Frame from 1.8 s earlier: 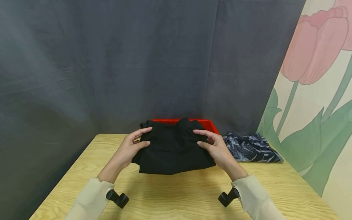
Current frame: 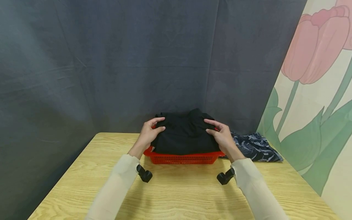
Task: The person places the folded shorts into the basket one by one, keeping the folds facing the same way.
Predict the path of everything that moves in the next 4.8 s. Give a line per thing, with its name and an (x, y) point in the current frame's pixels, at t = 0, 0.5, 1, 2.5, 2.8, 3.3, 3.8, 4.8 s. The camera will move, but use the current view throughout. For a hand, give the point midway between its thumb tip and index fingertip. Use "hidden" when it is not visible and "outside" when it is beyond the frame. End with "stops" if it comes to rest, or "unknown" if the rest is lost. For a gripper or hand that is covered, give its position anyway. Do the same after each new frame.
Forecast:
folded black shorts: (185, 133) (184, 133) (182, 133) (182, 138) stops
left hand: (169, 122) (169, 121) (169, 123) (168, 132) (167, 134) (166, 136) (165, 135) (166, 127)
right hand: (209, 124) (208, 124) (205, 126) (204, 135) (203, 135) (202, 138) (203, 138) (210, 130)

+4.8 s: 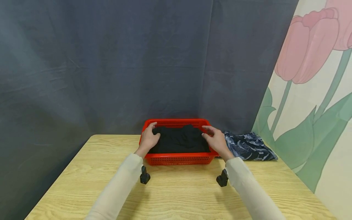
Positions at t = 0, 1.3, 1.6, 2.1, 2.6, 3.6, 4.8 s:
left hand: (162, 128) (195, 129) (204, 133) (216, 140) (219, 141) (225, 146) (224, 148)
right hand: (206, 131) (227, 128) (231, 129) (237, 134) (243, 142) (243, 150) (241, 158)

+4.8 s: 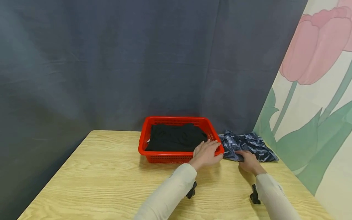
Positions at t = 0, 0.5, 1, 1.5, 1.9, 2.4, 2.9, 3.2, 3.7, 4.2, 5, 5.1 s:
folded navy patterned shorts: (248, 147) (249, 147) (249, 147) (248, 147) (248, 148) (248, 151) (249, 154) (249, 157) (249, 160) (249, 162) (248, 169) (248, 170)
right hand: (242, 158) (243, 158) (243, 157) (243, 158) (243, 160) (243, 164) (244, 168) (245, 171) (247, 175) (248, 179) (249, 188) (249, 189)

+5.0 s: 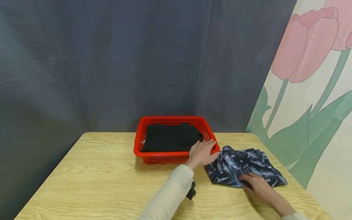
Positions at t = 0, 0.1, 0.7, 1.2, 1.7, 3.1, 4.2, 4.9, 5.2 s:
folded navy patterned shorts: (244, 167) (244, 168) (245, 171) (246, 173) (246, 173) (246, 176) (248, 183) stops
right hand: (245, 185) (245, 186) (245, 191) (245, 194) (245, 194) (238, 191) (238, 200) (240, 199) (239, 195)

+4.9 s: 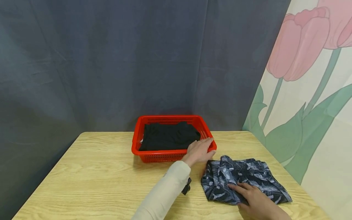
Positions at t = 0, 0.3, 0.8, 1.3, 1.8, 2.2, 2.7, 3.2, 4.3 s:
left hand: (218, 145) (216, 140) (213, 132) (212, 141) (215, 158) (213, 166) (215, 171) (216, 169) (224, 175)
right hand: (236, 196) (235, 192) (243, 170) (265, 160) (276, 165) (281, 170) (281, 174) (278, 176) (274, 178)

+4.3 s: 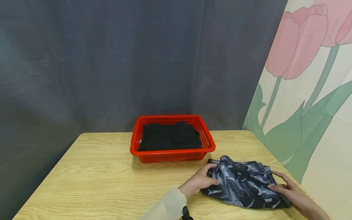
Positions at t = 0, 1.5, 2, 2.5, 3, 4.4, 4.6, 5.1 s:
folded navy patterned shorts: (244, 183) (245, 186) (245, 187) (249, 185) (251, 176) (225, 153) stops
left hand: (223, 174) (226, 181) (227, 181) (230, 179) (229, 171) (200, 147) stops
right hand: (273, 177) (271, 184) (272, 183) (277, 180) (281, 171) (256, 147) stops

